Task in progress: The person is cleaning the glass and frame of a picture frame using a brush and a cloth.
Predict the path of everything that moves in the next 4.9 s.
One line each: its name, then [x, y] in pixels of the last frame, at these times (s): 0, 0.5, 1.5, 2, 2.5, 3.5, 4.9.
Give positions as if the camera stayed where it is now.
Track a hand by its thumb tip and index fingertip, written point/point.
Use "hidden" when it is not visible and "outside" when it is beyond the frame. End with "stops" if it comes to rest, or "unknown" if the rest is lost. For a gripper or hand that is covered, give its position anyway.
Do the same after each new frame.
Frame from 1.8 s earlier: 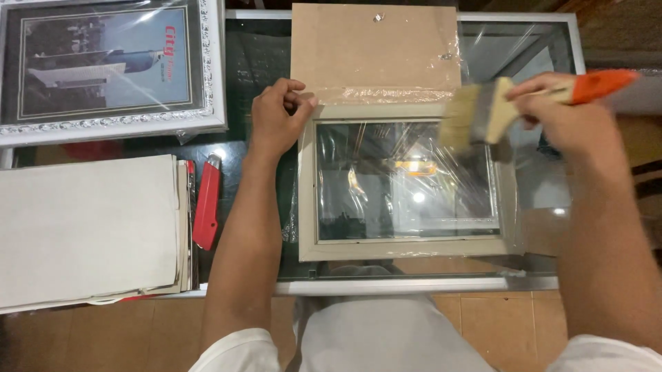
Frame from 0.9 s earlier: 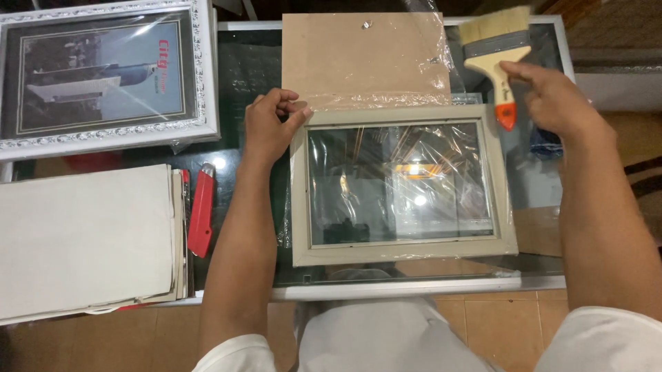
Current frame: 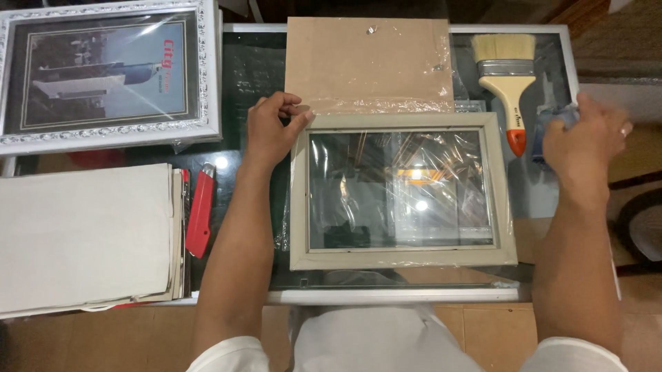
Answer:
blue cleaning cloth: [552, 129] [564, 120] [403, 191] [481, 150] [380, 161] [322, 180] [336, 159]
left hand: [309, 118]/[298, 104] [334, 115]/[319, 85] [400, 182]/[394, 175] [307, 113]/[303, 108] [303, 113]/[294, 119] [314, 125]/[299, 119] [309, 120]/[296, 117]
right hand: [564, 126]/[581, 100] [573, 122]/[601, 96] [400, 215]/[402, 171] [474, 163]/[475, 138] [390, 180]/[376, 157] [331, 194]/[320, 172] [344, 176]/[335, 153]

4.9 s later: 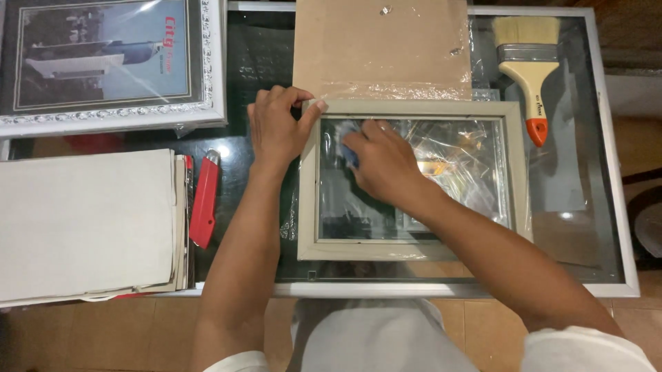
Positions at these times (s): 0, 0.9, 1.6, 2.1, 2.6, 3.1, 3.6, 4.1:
blue cleaning cloth: [351, 149] [405, 135] [432, 220] [459, 206] [331, 185] [517, 221] [476, 183] [333, 167]
right hand: [357, 167]/[349, 143] [418, 151]/[404, 135] [452, 241]/[422, 224] [461, 222]/[449, 206] [320, 208]/[332, 189] [501, 221]/[496, 223] [457, 198]/[485, 161] [340, 181]/[339, 150]

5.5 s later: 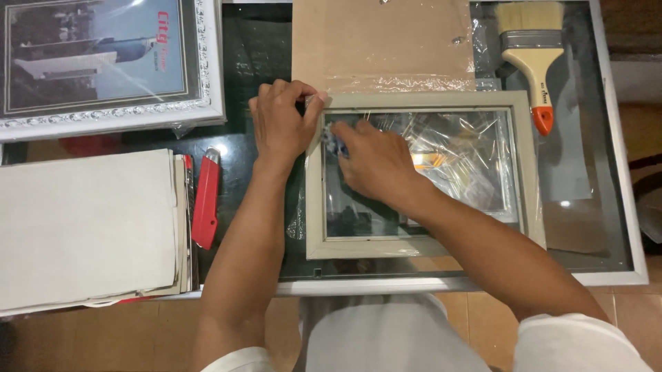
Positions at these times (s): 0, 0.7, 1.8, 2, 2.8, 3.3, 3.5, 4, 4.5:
blue cleaning cloth: [335, 143] [387, 140] [349, 138] [454, 153] [489, 150] [465, 200] [360, 195] [499, 196] [348, 176]
right hand: [347, 155]/[340, 134] [392, 157]/[389, 136] [356, 152]/[355, 132] [456, 151]/[458, 134] [492, 144]/[499, 127] [465, 215]/[454, 191] [372, 214]/[360, 187] [491, 197]/[499, 171] [355, 190]/[352, 161]

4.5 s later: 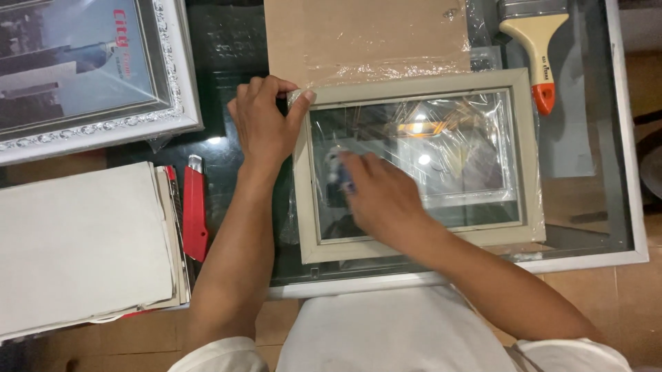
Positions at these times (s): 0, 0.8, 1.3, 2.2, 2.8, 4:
blue cleaning cloth: [341, 174] [385, 140] [352, 133] [473, 160] [485, 139] [520, 209]
right hand: [349, 189]/[345, 156] [388, 149]/[389, 128] [356, 147]/[355, 123] [469, 171]/[477, 145] [480, 147]/[495, 119] [533, 224]/[513, 200]

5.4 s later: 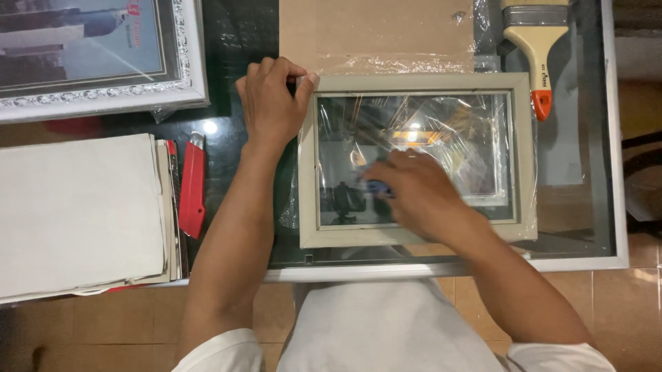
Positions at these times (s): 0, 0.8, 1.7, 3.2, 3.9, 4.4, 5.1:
blue cleaning cloth: [375, 185] [386, 165] [494, 136] [509, 122] [336, 147] [333, 122] [504, 109]
right hand: [389, 197]/[369, 178] [396, 175]/[388, 149] [491, 150]/[500, 128] [504, 140]/[515, 120] [346, 156]/[334, 140] [345, 132]/[336, 113] [508, 123]/[505, 101]

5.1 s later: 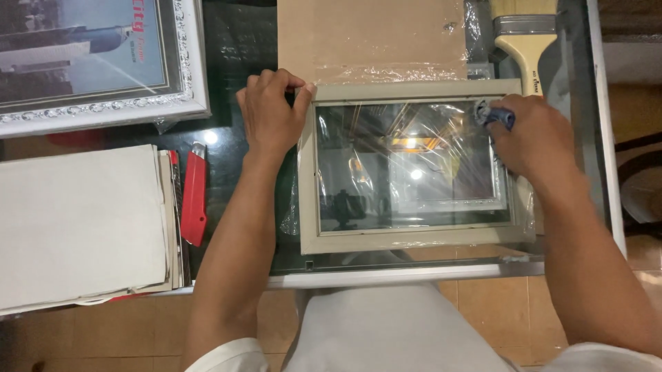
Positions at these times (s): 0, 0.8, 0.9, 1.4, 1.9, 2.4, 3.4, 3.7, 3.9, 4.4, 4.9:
blue cleaning cloth: [494, 117] [329, 199] [346, 197] [424, 156] [453, 151] [340, 139] [358, 126] [491, 118] [375, 117] [468, 122] [492, 131]
right hand: [499, 130]/[495, 109] [351, 204]/[323, 198] [363, 206]/[341, 186] [424, 166]/[433, 147] [450, 159]/[459, 145] [341, 152]/[350, 139] [360, 137]/[373, 127] [487, 124]/[508, 123] [376, 124]/[385, 121] [471, 126]/[484, 113] [491, 131]/[506, 121]

